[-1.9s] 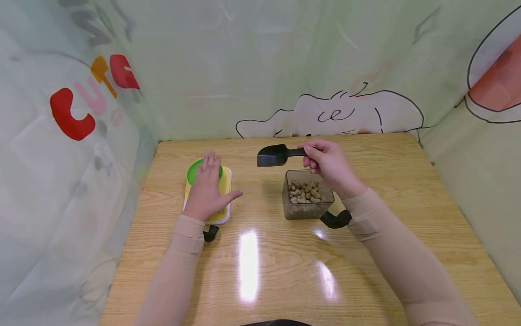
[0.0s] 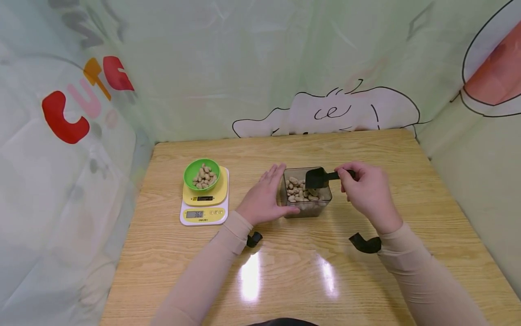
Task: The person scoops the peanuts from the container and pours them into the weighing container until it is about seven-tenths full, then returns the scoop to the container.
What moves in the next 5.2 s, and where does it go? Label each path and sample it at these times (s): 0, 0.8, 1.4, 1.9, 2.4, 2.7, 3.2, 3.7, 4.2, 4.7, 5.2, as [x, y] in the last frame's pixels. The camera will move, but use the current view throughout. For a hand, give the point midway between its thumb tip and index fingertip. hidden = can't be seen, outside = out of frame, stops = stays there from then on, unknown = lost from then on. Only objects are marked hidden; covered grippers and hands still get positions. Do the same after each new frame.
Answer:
black plastic scoop: [322, 177] [321, 180] [314, 183] [310, 182] [316, 179] [317, 179] [313, 181] [311, 182] [309, 183] [305, 183] [304, 180]
right hand: [347, 171] [343, 173] [337, 174] [334, 171] [335, 171] [337, 170] [335, 170] [335, 171] [329, 174] [325, 175] [324, 173]

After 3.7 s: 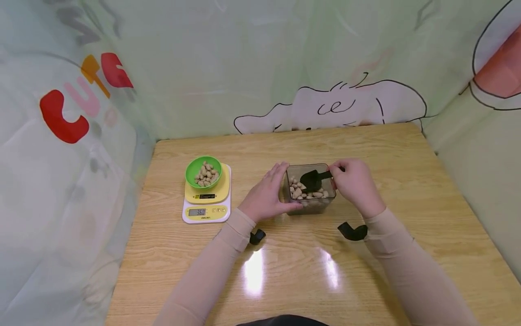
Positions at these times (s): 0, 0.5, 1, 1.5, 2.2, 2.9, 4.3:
right hand: [339, 168] [333, 172] [329, 173] [328, 171] [328, 173] [338, 168] [344, 168]

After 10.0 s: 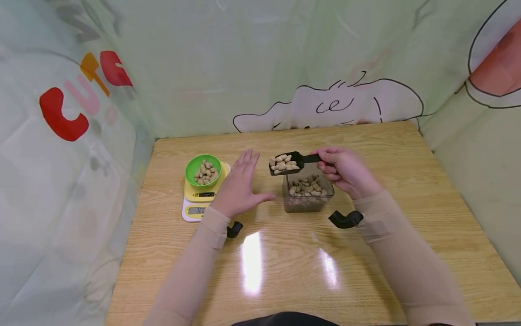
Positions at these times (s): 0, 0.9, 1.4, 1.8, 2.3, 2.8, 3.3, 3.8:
black plastic scoop: [292, 162] [249, 155] [231, 157] [220, 159] [215, 158] [215, 153] [219, 155] [230, 151]
scoopful of peanuts: [283, 163] [241, 157] [225, 159] [216, 161] [210, 165] [203, 170] stops
left hand: [279, 173] [232, 166] [215, 169] [213, 172] [213, 171] [212, 171] [211, 169] [213, 165]
right hand: [326, 152] [281, 145] [261, 147] [247, 149] [239, 150] [238, 147] [243, 147] [257, 142]

